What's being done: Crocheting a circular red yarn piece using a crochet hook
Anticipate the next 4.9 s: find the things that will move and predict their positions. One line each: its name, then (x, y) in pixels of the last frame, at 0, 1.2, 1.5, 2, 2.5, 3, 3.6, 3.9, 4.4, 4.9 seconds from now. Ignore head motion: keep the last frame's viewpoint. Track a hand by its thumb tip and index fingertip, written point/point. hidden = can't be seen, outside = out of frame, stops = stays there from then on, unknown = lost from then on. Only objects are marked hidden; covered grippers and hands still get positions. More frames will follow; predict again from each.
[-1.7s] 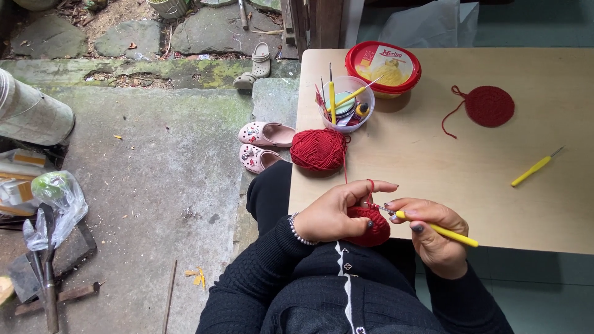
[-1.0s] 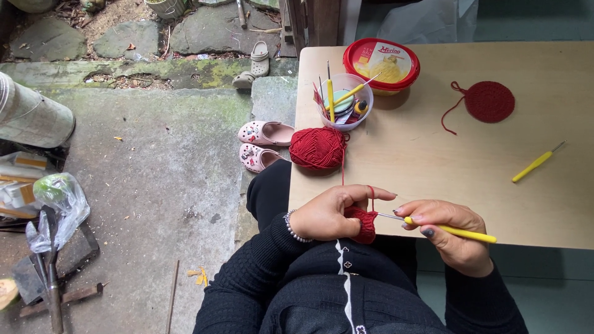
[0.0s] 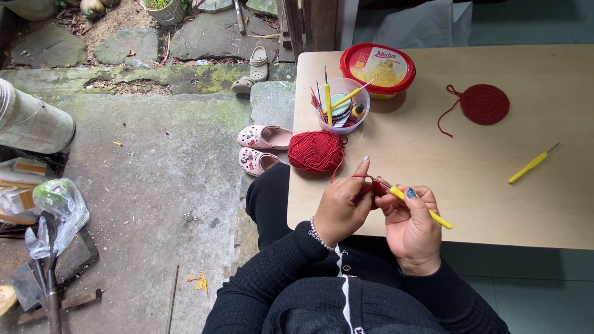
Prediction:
yellow-handled crochet hook: (416, 204) (443, 215) (413, 200) (405, 193) (413, 195) (414, 200) (415, 198) (410, 201) (422, 199) (438, 210)
red crochet piece in progress: (377, 191) (362, 223) (365, 208) (367, 210) (376, 211) (370, 203) (371, 207) (376, 194) (366, 222) (368, 218)
left hand: (367, 191)/(370, 158) (356, 225)/(383, 215) (363, 203)/(368, 170) (367, 205)/(369, 166) (373, 208)/(375, 167) (370, 196)/(362, 151) (380, 207)/(376, 155) (377, 198)/(376, 163) (374, 216)/(381, 181) (374, 216)/(383, 179)
right hand: (410, 193)/(405, 190) (429, 221)/(419, 219) (408, 193)/(396, 191) (398, 182)/(389, 183) (412, 185)/(402, 186) (405, 189)/(395, 183) (411, 189)/(400, 186) (406, 192)/(400, 184) (420, 195)/(407, 197) (422, 203)/(411, 206)

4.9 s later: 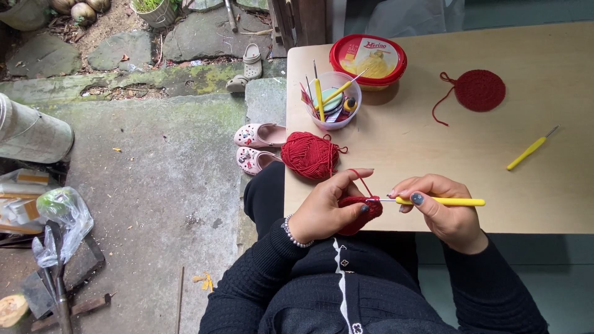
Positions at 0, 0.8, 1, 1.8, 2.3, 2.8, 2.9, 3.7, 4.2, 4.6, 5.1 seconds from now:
yellow-handled crochet hook: (431, 201) (384, 227) (396, 227) (406, 193) (400, 188) (405, 197) (402, 196) (420, 209) (420, 212) (416, 210) (417, 208)
red crochet piece in progress: (361, 213) (351, 188) (354, 185) (361, 194) (358, 187) (362, 186) (360, 186) (358, 207) (364, 198) stops
left hand: (367, 211)/(375, 173) (355, 191)/(362, 158) (356, 182)/(364, 160) (358, 189)/(361, 153) (362, 188)/(361, 156) (364, 185)/(357, 151) (361, 184)/(355, 149) (358, 205)/(366, 167) (363, 196)/(353, 150) (374, 199)/(359, 154) (366, 192)/(350, 146)
right hand: (415, 196)/(404, 199) (369, 218)/(366, 211) (378, 223)/(375, 213) (400, 179)/(392, 180) (403, 184)/(391, 176) (403, 187)/(394, 181) (403, 190)/(393, 181) (402, 206)/(397, 200) (414, 203)/(405, 198) (408, 207)/(397, 195) (421, 205)/(399, 195)

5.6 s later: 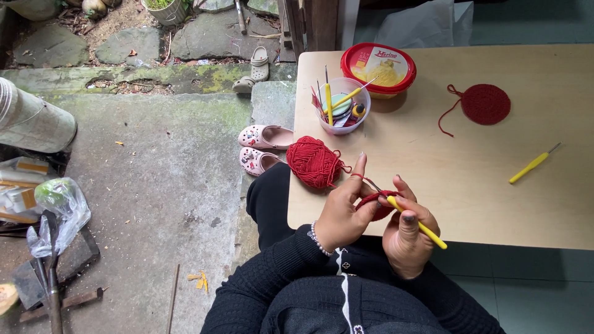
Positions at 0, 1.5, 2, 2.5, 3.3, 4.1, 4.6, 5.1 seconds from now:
yellow-handled crochet hook: (410, 216) (437, 223) (420, 199) (427, 200) (430, 205) (435, 212) (434, 215) (440, 220)
red crochet piece in progress: (378, 204) (365, 212) (373, 214) (369, 221) (363, 234) (373, 232) (366, 237) (365, 243)
left hand: (378, 201)/(363, 155) (366, 214)/(384, 187) (367, 205)/(381, 173) (372, 214)/(388, 174) (362, 227)/(394, 189) (370, 227)/(384, 168) (365, 233)/(378, 163) (364, 240)/(392, 175)
right hand: (407, 215)/(396, 204) (419, 223)/(408, 220) (413, 192)/(405, 190) (420, 195)/(409, 191) (428, 210)/(414, 204) (424, 212)/(413, 207) (425, 218)/(413, 213) (432, 229)/(419, 226)

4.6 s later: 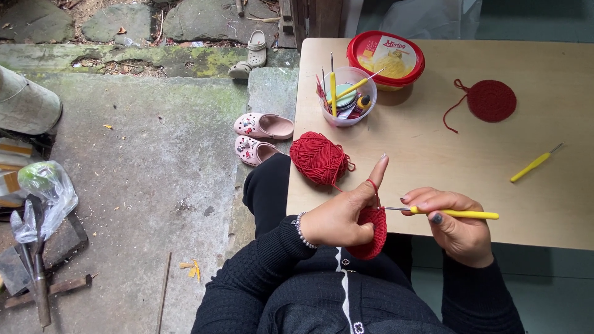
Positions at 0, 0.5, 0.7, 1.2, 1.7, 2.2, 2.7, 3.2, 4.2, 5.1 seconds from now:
yellow-handled crochet hook: (442, 212) (448, 217) (446, 224) (443, 208) (425, 199) (419, 203) (429, 210) (432, 214) (432, 206) (423, 205)
red crochet piece in progress: (370, 233) (369, 238) (366, 239) (377, 226) (377, 222) (369, 228) (361, 245) (359, 246) (364, 230) (373, 222)
left hand: (369, 228)/(386, 157) (368, 236)/(400, 170) (365, 236)/(405, 180) (374, 223)/(396, 170) (380, 211)/(387, 167) (375, 219)/(384, 163) (375, 239)/(395, 183) (370, 240)/(392, 181) (368, 230)/(404, 182) (381, 213)/(395, 181)
right hand: (432, 215)/(420, 210) (439, 227)/(425, 223) (437, 233)/(422, 231) (434, 210)/(422, 208) (420, 198)/(409, 193) (411, 200)/(402, 193) (425, 213)/(414, 209) (427, 224)/(417, 220) (423, 210)/(411, 211) (417, 203)/(410, 198)

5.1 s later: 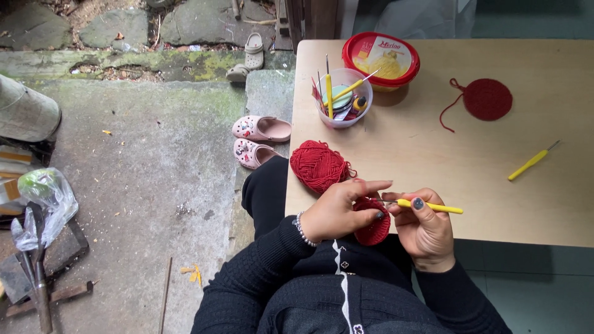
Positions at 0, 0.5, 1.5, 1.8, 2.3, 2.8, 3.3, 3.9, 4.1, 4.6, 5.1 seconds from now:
yellow-handled crochet hook: (421, 205) (423, 206) (419, 207) (417, 214) (419, 185) (414, 196) (426, 196) (446, 221) (437, 210) (408, 195) (414, 194)
red crochet piece in progress: (371, 223) (372, 221) (374, 203) (376, 199) (376, 208) (377, 201) (367, 212) (352, 225) (358, 220) (366, 206) (370, 204)
left hand: (379, 214)/(392, 182) (378, 208)/(372, 156) (369, 194)/(373, 164) (368, 198)/(373, 165) (379, 200)/(383, 166) (376, 194)/(372, 156) (373, 204)/(363, 150) (360, 222)/(383, 192) (364, 214)/(388, 186) (371, 201)/(373, 153) (381, 206)/(381, 154)
right hand: (415, 203)/(408, 198) (415, 199)/(408, 192) (420, 201)/(403, 196) (418, 209)/(402, 209) (425, 181)/(414, 173) (412, 188)/(405, 179) (427, 195)/(417, 190) (441, 233)/(428, 228) (441, 212)/(428, 212) (411, 190)/(398, 184) (422, 188)/(410, 185)

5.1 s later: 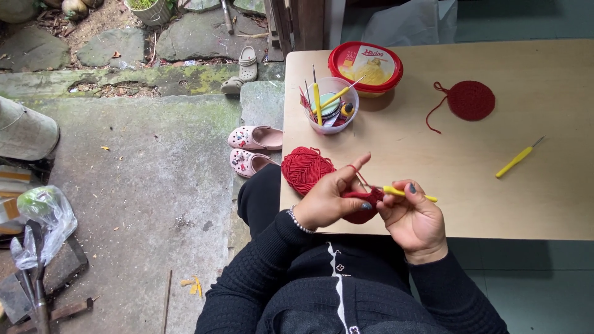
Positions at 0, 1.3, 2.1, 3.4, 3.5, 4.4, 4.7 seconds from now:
yellow-handled crochet hook: (403, 194) (414, 193) (407, 201) (430, 215) (421, 226) (417, 234) (409, 206)
red crochet piece in progress: (360, 206) (362, 203) (360, 194) (362, 212) (362, 211) (365, 193) (377, 207)
left hand: (370, 207)/(368, 156) (363, 191)/(359, 155) (366, 195)/(356, 155) (364, 210)/(376, 178) (365, 208)/(375, 173) (349, 189)/(369, 176) (362, 202)/(379, 178)
right hand: (409, 188)/(398, 185) (422, 188)/(409, 180) (410, 197)/(400, 190) (419, 211)/(407, 209) (403, 219)/(399, 212) (409, 241)/(400, 229) (416, 203)/(402, 201)

